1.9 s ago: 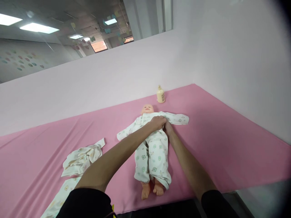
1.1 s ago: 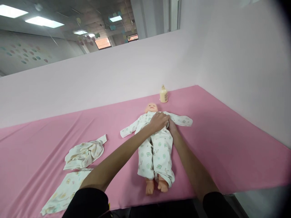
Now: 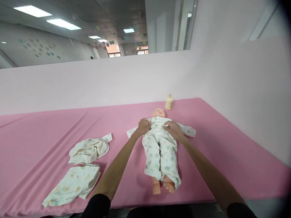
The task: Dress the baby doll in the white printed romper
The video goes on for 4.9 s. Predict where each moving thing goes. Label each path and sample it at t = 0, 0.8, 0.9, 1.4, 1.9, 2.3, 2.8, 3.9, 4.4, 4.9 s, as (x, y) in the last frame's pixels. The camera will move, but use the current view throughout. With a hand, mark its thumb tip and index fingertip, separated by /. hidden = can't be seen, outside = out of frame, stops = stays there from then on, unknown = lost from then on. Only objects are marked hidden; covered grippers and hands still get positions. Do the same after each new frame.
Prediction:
left hand: (152, 123)/(151, 128) (146, 122)/(146, 125) (146, 124)/(147, 127) (145, 133)/(147, 130) (144, 140)/(143, 140) (145, 139)/(145, 139) (142, 140)/(143, 140) (143, 183)/(147, 181) (145, 152)/(145, 153) (155, 145)/(154, 141)
right hand: (163, 126)/(164, 127) (170, 115)/(172, 121) (170, 118)/(172, 123) (177, 134)/(176, 134) (179, 140)/(181, 143) (181, 141)/(183, 143) (183, 148)/(185, 153) (180, 185)/(174, 174) (178, 162)/(175, 159) (164, 142)/(163, 143)

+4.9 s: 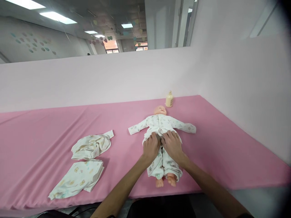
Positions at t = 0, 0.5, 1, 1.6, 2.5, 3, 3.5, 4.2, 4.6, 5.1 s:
left hand: (156, 141)/(156, 137) (160, 145)/(163, 142) (153, 137)/(152, 133) (147, 139)/(150, 136) (158, 141)/(159, 141) unknown
right hand: (165, 137)/(164, 138) (166, 137)/(165, 136) (171, 137)/(168, 134) (177, 137)/(174, 135) (166, 146)/(165, 145) (174, 125)/(171, 127) (168, 122)/(164, 128) (156, 116)/(157, 115) (158, 116)/(158, 115) (161, 115)/(162, 119)

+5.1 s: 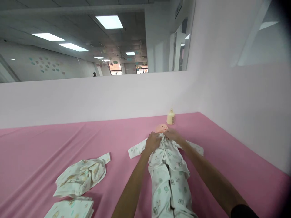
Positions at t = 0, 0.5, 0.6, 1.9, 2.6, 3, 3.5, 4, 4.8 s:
left hand: (160, 137)/(161, 135) (160, 136)/(161, 137) (160, 136)/(161, 137) (158, 131)/(158, 134) (162, 137)/(161, 141) (160, 135)/(158, 139) (160, 135)/(157, 139) (160, 138)/(160, 136) (161, 146)/(161, 146)
right hand: (165, 134)/(166, 139) (165, 135)/(165, 138) (164, 135)/(165, 137) (165, 140)/(165, 142) (166, 136)/(167, 138) (167, 135)/(170, 138) (166, 145)/(167, 147) (166, 145)/(164, 145) (169, 143)/(170, 144)

